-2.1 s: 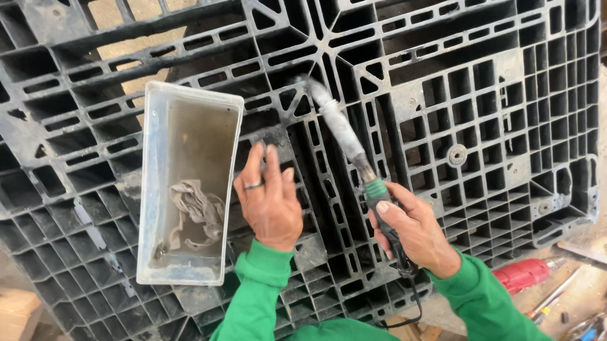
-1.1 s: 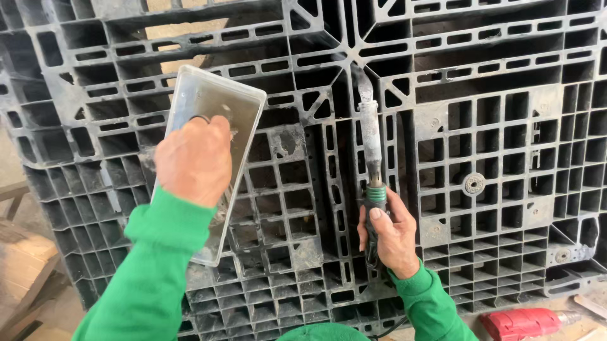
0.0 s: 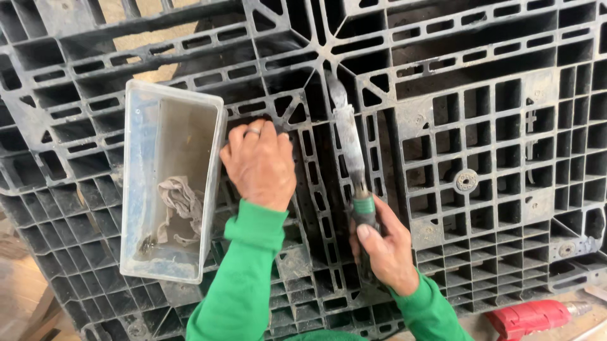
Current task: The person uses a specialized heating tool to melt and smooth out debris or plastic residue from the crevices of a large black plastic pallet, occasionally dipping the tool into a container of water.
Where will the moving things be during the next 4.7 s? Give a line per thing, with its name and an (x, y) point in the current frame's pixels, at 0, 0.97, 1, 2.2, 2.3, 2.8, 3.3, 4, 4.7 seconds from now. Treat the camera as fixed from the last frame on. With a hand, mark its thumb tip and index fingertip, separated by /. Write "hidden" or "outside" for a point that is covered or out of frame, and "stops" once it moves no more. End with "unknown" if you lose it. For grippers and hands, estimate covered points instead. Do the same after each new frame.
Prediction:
soldering iron with green and black handle: (358, 176) (382, 192) (380, 191) (343, 145) (343, 143) (373, 150) (359, 193) (383, 243) (360, 306)
left hand: (285, 137)/(272, 127) (271, 160)/(252, 135) (271, 160)/(252, 135) (279, 152)/(261, 128) (277, 152)/(260, 128) (274, 147)/(258, 123) (276, 132)/(266, 126) (265, 129)/(266, 140) (269, 317)/(264, 313)
right hand: (360, 227)/(362, 194) (459, 236)/(408, 203) (460, 233)/(406, 199) (427, 173)/(371, 159) (423, 169)/(368, 155) (470, 189)/(409, 165) (362, 257)/(373, 214) (380, 304)/(376, 262) outside/(358, 328)

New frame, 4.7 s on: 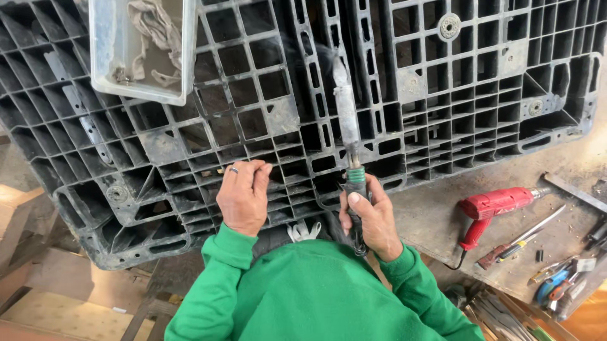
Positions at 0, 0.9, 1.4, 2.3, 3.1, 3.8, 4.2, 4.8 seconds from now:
soldering iron with green and black handle: (353, 155) (341, 158) (363, 109) (352, 84) (353, 73) (357, 82) (346, 66) (342, 55)
left hand: (266, 167)/(261, 164) (265, 101)/(256, 78) (269, 96)/(254, 72) (275, 99)/(259, 72) (274, 97)/(258, 68) stops
right hand: (351, 196)/(351, 180) (350, 205)/(363, 158) (402, 155)/(397, 106) (412, 97)/(379, 78) (411, 79)/(385, 69) (426, 88)/(402, 77) (435, 60)/(371, 55) (432, 37)/(372, 56)

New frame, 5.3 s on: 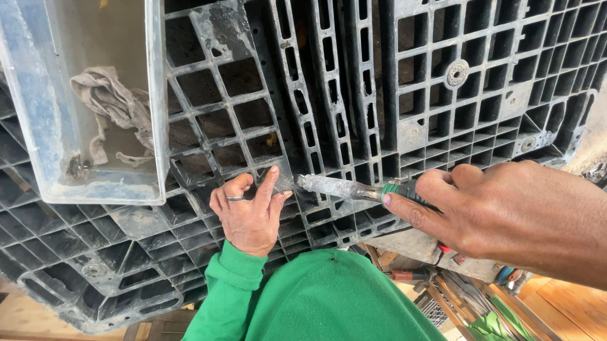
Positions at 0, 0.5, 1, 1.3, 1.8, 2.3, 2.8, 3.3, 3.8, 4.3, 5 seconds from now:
soldering iron with green and black handle: (372, 193) (372, 191) (381, 237) (365, 237) (360, 233) (362, 229) (364, 230) (363, 226) (382, 220) (402, 223) (373, 220)
left hand: (287, 196)/(275, 171) (285, 194)/(271, 169) (282, 195)/(265, 164) (285, 197)/(264, 169) (283, 195)/(262, 169) (282, 193)/(261, 168) (284, 193)/(262, 167) (284, 192)/(262, 166) (302, 208)/(288, 179) (301, 182)/(293, 162) (261, 165)/(249, 149)
right hand: (466, 216)/(400, 209) (479, 215)/(406, 202) (419, 281)/(399, 248) (399, 274)/(381, 247) (392, 270)/(378, 236) (393, 267)/(379, 232) (393, 266)/(376, 229) (391, 264)/(377, 224) (406, 267)/(394, 230) (409, 296)/(402, 236) (416, 268)/(401, 220)

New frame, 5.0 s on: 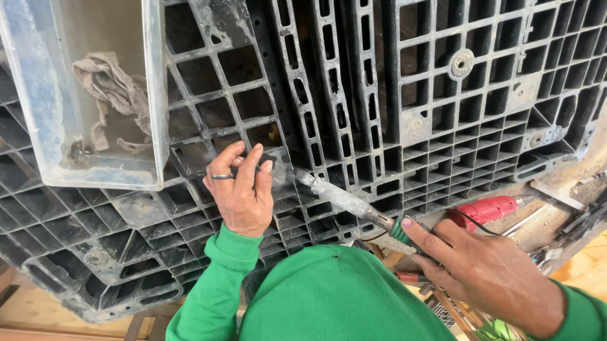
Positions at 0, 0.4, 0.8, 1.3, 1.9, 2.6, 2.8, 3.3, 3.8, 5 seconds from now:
soldering iron with green and black handle: (381, 221) (372, 183) (366, 170) (370, 172) (361, 163) (394, 227) (384, 268) (341, 272) (333, 273) (338, 250)
left hand: (271, 165)/(261, 148) (273, 165)/(263, 147) (270, 164)/(261, 147) (265, 160)/(260, 144) (262, 155)/(259, 138) (283, 176)/(276, 175) (238, 233)/(232, 226) (275, 274)/(278, 268) (258, 257)/(267, 251) (270, 258)/(280, 244)
right hand: (425, 270)/(409, 221) (437, 217)/(402, 175) (427, 196)/(378, 162) (443, 200)/(385, 162) (440, 190)/(388, 149) (403, 286)/(398, 234) (385, 334)/(368, 272) (350, 308)/(338, 280) (335, 315)/(332, 288) (331, 289)/(331, 269)

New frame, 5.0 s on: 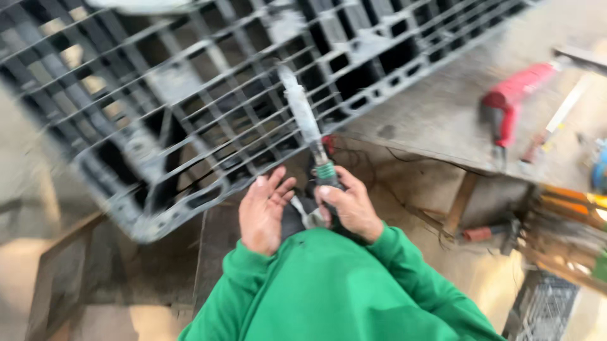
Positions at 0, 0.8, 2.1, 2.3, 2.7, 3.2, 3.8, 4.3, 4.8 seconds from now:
soldering iron with green and black handle: (319, 153) (378, 117) (412, 151) (401, 176) (364, 216) (372, 236) (361, 256) (418, 137) (377, 119)
left hand: (259, 182)/(269, 175) (363, 151)/(372, 132) (354, 152)/(350, 147) (330, 183)/(326, 181) (289, 227)/(288, 221) (331, 181)/(338, 165) (380, 120)/(397, 99) (399, 166)/(398, 161) (380, 156)/(375, 140)
right hand: (324, 192)/(322, 178) (369, 148)/(367, 133) (396, 176)/(397, 160) (383, 202)/(385, 185) (345, 240)/(345, 229) (351, 274)/(364, 247) (355, 292)/(374, 269) (439, 184)/(420, 159) (395, 155)/(393, 145)

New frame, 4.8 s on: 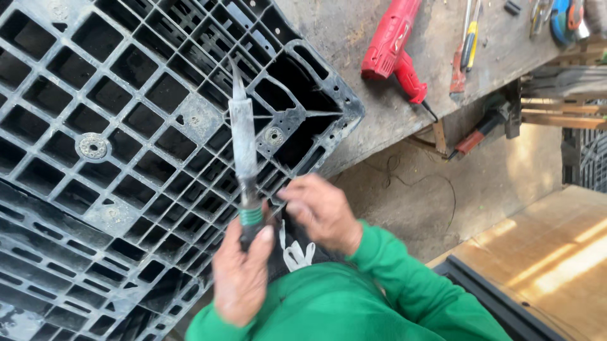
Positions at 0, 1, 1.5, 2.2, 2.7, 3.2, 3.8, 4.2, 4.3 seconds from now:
soldering iron with green and black handle: (249, 189) (239, 236) (251, 209) (253, 204) (250, 200) (245, 204) (246, 207) stops
left hand: (271, 228)/(264, 204) (210, 287)/(186, 259) (210, 257)/(200, 245) (208, 259)/(198, 262) (206, 257)/(196, 264) (217, 255)/(190, 265) (224, 253)/(190, 261) (224, 249)/(196, 257) (225, 251)/(199, 260)
right hand: (290, 207)/(285, 192) (302, 125)/(291, 106) (297, 126)/(288, 108) (299, 126)/(287, 107) (297, 166)/(291, 147) (305, 178)/(293, 155) stops

